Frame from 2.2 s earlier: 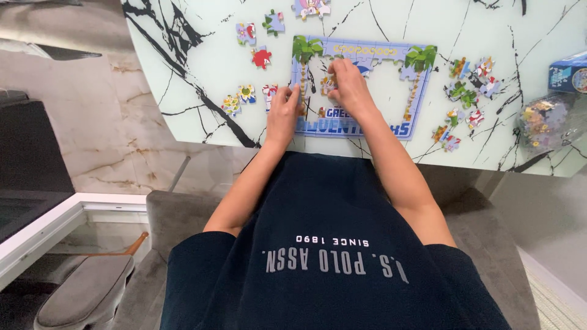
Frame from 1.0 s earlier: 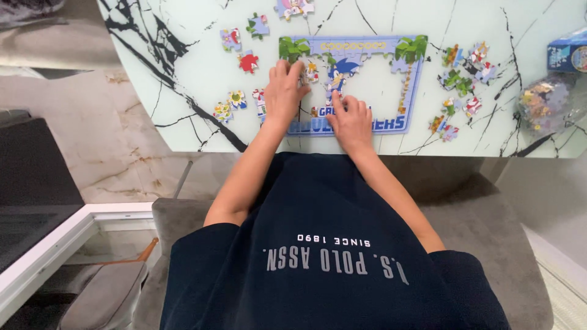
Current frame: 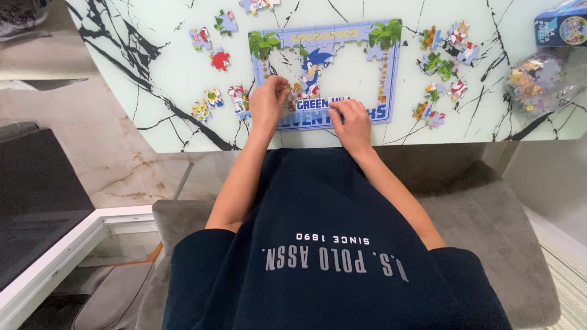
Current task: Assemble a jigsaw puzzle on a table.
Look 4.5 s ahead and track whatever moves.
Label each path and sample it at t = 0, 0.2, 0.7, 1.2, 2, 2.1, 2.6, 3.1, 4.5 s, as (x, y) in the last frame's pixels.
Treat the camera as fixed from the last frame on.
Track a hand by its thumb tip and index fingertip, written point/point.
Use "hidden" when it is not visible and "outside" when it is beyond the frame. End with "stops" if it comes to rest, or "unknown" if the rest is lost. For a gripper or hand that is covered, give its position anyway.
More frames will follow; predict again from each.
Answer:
yellow and white fox-face puzzle piece: (293, 89) (296, 88) (308, 90) (338, 70) (342, 66) (343, 65) (343, 61) (343, 62) (337, 69)
green and orange puzzle piece: (434, 92) (434, 92) (434, 92) (434, 92) (434, 92) (434, 92) (434, 92) (434, 92) (405, 77)
left hand: (286, 91)/(283, 84) (286, 88)/(283, 81) (298, 92)/(294, 85) (302, 111)/(305, 95) (298, 109)/(300, 94) (298, 109)/(300, 93) (297, 109)/(299, 95) (298, 109)/(300, 94) (315, 108)/(319, 96)
right hand: (330, 111)/(331, 106) (329, 109)/(329, 104) (320, 92)/(320, 88) (343, 72)/(347, 69) (348, 70)/(352, 67) (349, 69)/(354, 66) (350, 64)/(359, 65) (350, 65)/(358, 63) (409, 75)/(417, 69)

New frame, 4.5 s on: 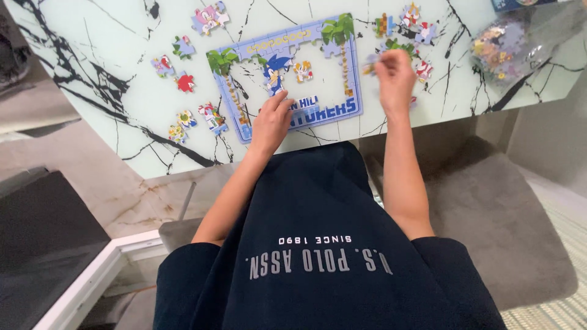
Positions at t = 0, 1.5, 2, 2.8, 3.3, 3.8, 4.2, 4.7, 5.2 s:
green and orange puzzle piece: (371, 66) (303, 56) stops
red puzzle piece: (185, 82) (185, 82) (185, 82) (185, 82) (185, 82) (171, 96) (177, 106) (291, 96) (262, 84)
lilac puzzle piece with red and pink patch: (163, 66) (163, 66) (163, 66) (163, 66) (163, 66) (163, 66) (165, 80) (212, 110) (233, 108)
yellow flower puzzle piece: (177, 134) (177, 134) (177, 134) (177, 134) (175, 139) (183, 134) (188, 130) stops
yellow, white and blue puzzle piece: (187, 119) (187, 119) (187, 119) (187, 119) (188, 127) (203, 119) stops
left hand: (290, 113)/(291, 101) (293, 101)/(299, 83) (256, 124)/(261, 115) (253, 129)/(248, 115) (191, 144)/(165, 137) (168, 115)/(144, 103) (167, 88)/(144, 75) (209, 115)/(201, 103) (228, 114)/(222, 98)
right hand: (376, 63)/(382, 56) (320, 71)/(314, 61) (326, 115)/(331, 114) (306, 132)/(303, 116) (205, 141)/(186, 127) (189, 107)/(179, 88) (186, 105)/(180, 92) (298, 95)/(302, 78) (270, 81)/(270, 68)

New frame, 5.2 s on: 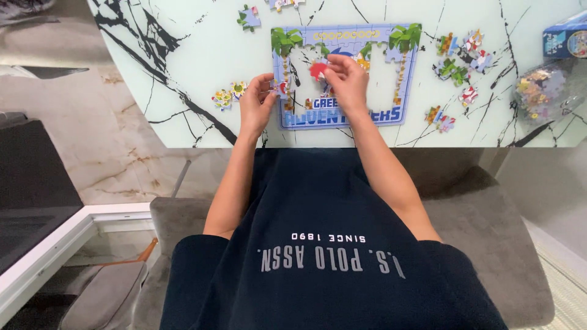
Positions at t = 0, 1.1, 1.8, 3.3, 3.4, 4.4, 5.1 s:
red puzzle piece: (318, 71) (299, 69) (364, 67) (384, 71) stops
lilac puzzle piece with red and pink patch: (280, 88) (283, 94) (291, 98) (360, 102) (361, 98) (368, 98) (374, 101)
left hand: (275, 93)/(273, 76) (277, 99)/(275, 81) (285, 101)/(286, 84) (346, 101)/(361, 78) (353, 97)/(359, 76) (360, 105)/(357, 89) (352, 115)/(357, 104)
right hand: (326, 70)/(329, 57) (309, 67)/(310, 58) (373, 68)/(374, 58) (381, 71)/(393, 68) (387, 75)/(392, 75) (374, 105)/(375, 97) (384, 95)/(382, 91)

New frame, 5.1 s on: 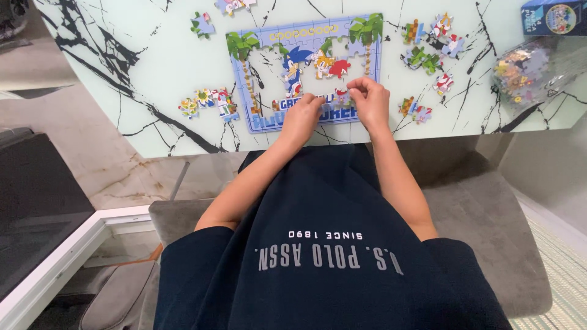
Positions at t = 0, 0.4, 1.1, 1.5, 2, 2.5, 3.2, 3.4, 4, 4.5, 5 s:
lilac puzzle piece with red and pink patch: (342, 97) (340, 98) (353, 90) (353, 92) (353, 90) (359, 82) (356, 95) (349, 97) (342, 104) (310, 102) (268, 92)
left hand: (319, 114)/(323, 101) (317, 119)/(317, 112) (347, 96)/(348, 82) (347, 97)/(348, 82) (345, 98)/(340, 84) (337, 115)/(333, 106) (330, 119)/(327, 112) (333, 119)/(330, 112) (337, 114)/(334, 101) (307, 107)/(307, 108) (242, 109)/(238, 94)
right hand: (352, 90)/(349, 85) (350, 92)/(348, 88) (383, 95)/(381, 91) (363, 98)/(363, 89) (361, 94)/(363, 86) (367, 76)/(365, 70) (364, 94)/(363, 84) (355, 100)/(356, 86) (350, 111)/(349, 105) (318, 106)/(318, 99) (277, 91)/(275, 87)

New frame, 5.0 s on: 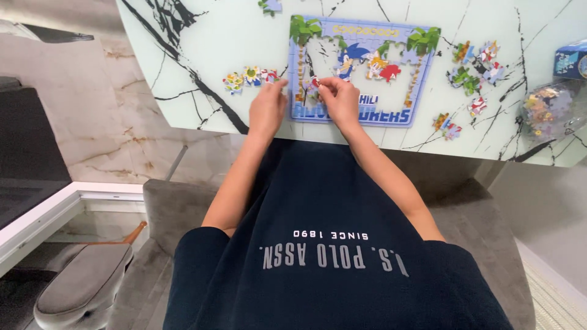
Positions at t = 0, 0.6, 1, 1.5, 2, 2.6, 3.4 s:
left hand: (284, 97)/(285, 81) (283, 104)/(291, 84) (284, 103)/(290, 84) (290, 100)/(290, 85) (291, 102)/(292, 84) (288, 101)/(293, 84) (296, 106)/(301, 89)
right hand: (321, 86)/(318, 82) (313, 74)/(314, 70) (314, 74)/(314, 69) (320, 80)/(320, 81) (313, 80)/(320, 85) (314, 80)/(325, 85) (322, 115)/(327, 96)

